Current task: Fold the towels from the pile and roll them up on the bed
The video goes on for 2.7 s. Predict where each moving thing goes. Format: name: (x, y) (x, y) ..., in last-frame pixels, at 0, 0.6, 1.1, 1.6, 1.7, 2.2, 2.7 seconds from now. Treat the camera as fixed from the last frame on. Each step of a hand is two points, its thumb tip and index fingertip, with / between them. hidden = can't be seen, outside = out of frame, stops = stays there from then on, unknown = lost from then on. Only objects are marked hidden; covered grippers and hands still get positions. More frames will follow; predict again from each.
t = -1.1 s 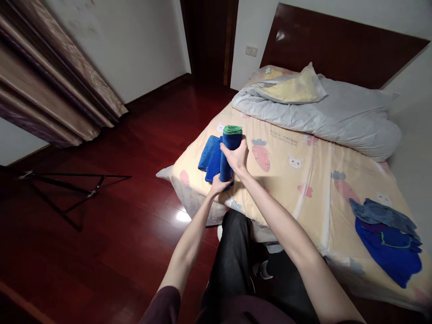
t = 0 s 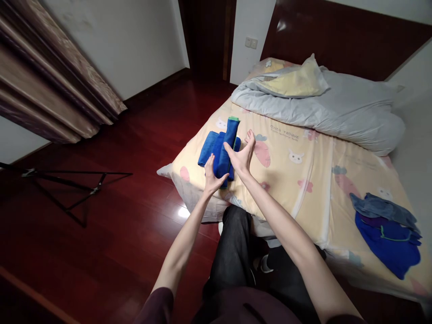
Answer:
grey-blue towel with white lettering: (385, 210) (385, 210) (385, 210) (388, 213) (391, 213) (330, 235) (324, 260)
left hand: (229, 173)/(216, 156) (241, 232)/(245, 226) (247, 252)/(246, 249) (247, 251)/(246, 249) (246, 250)/(245, 249) (271, 268)/(269, 249) (298, 309)/(305, 306)
right hand: (227, 142)/(247, 128) (308, 217)/(311, 209) (401, 237)/(408, 228) (406, 225)/(411, 217) (402, 223)/(409, 213) (304, 284)/(299, 260) (304, 309)/(301, 309)

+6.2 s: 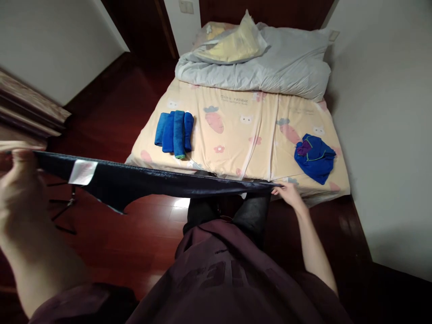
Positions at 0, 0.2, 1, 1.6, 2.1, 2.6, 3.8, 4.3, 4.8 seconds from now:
grey-blue towel with white lettering: (169, 184) (196, 177) (244, 196) (257, 128) (245, 129) (242, 147) (242, 150) (238, 151) (237, 151)
right hand: (273, 186)/(270, 186) (306, 178)/(300, 174) (357, 188)/(355, 187) (342, 124)/(343, 121) (310, 147)/(309, 145) (291, 174)/(287, 175) (230, 153)/(227, 145) (248, 155)/(250, 148) (283, 141)/(283, 139)

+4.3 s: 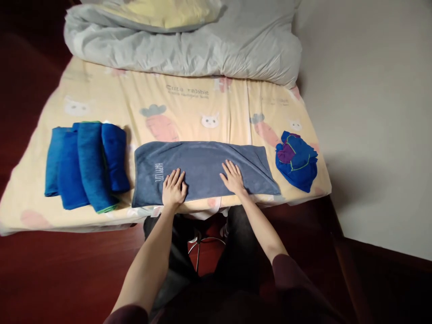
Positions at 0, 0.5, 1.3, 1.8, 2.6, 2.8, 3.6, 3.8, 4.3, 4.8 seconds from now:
grey-blue towel with white lettering: (206, 171) (205, 171) (202, 172) (209, 172) (219, 171) (216, 172) (216, 171) (214, 171) stops
left hand: (185, 183)/(186, 171) (185, 184)/(185, 170) (185, 185)/(185, 170) (184, 184)/(185, 171) (164, 163)/(163, 154) (157, 151)/(153, 143) (158, 144)/(157, 138) (160, 151)/(154, 141) (161, 156)/(157, 144) (161, 162)/(154, 152)
right hand: (220, 174)/(221, 164) (261, 146)/(261, 143) (249, 154)/(252, 147) (256, 146)/(259, 140) (257, 147)/(259, 140) (257, 147)/(258, 140) (258, 146)/(259, 140) (258, 147)/(259, 141) (259, 147)/(261, 140) (259, 147)/(263, 141)

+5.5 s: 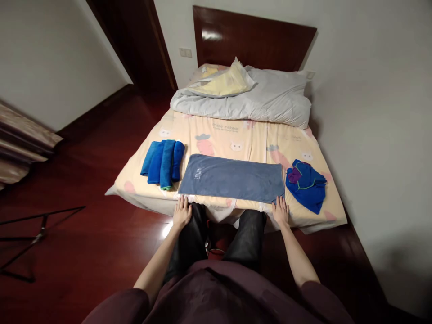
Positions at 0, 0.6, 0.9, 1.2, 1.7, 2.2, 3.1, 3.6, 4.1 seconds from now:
left hand: (191, 206)/(187, 197) (192, 196)/(196, 193) (189, 197)/(195, 193) (186, 200)/(191, 199) (191, 169)/(195, 170) (200, 158)/(203, 159) (198, 155)/(198, 155) (199, 162)/(196, 155) (213, 221)/(211, 213)
right hand: (274, 204)/(276, 197) (282, 205)/(276, 204) (284, 209)/(277, 207) (285, 213)/(278, 210) (274, 177)/(273, 174) (273, 168)/(272, 170) (274, 167)/(273, 167) (271, 173)/(273, 167) (254, 168)/(252, 164)

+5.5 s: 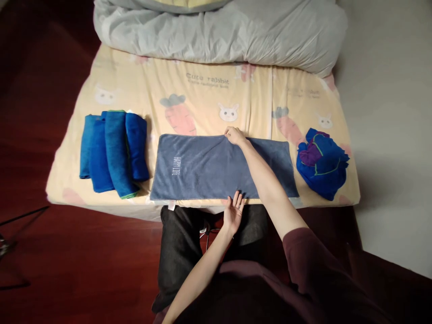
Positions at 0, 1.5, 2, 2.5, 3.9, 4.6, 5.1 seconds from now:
grey-blue towel with white lettering: (224, 167) (225, 195) (232, 308) (226, 286) (216, 172) (217, 176) (216, 181)
right hand: (226, 135)/(224, 135) (362, 162)/(352, 134) (376, 278)/(356, 227) (333, 248)/(324, 217) (249, 195)/(255, 191) (246, 202)/(254, 197) (244, 196)/(253, 191)

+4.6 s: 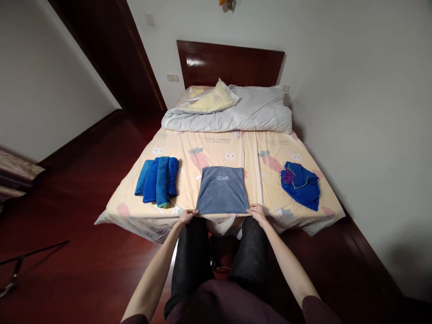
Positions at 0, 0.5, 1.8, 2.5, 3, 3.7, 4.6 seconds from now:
left hand: (203, 209)/(194, 216) (204, 202)/(195, 209) (203, 169)/(202, 170) (207, 173)/(207, 169) (205, 181)/(203, 186) (215, 178)/(215, 171) (203, 210)/(201, 200)
right hand: (245, 209)/(251, 207) (243, 204)/(249, 203) (239, 168)/(242, 170) (228, 179)/(228, 173) (228, 179)/(229, 173) (231, 177)/(233, 171) (241, 203)/(241, 194)

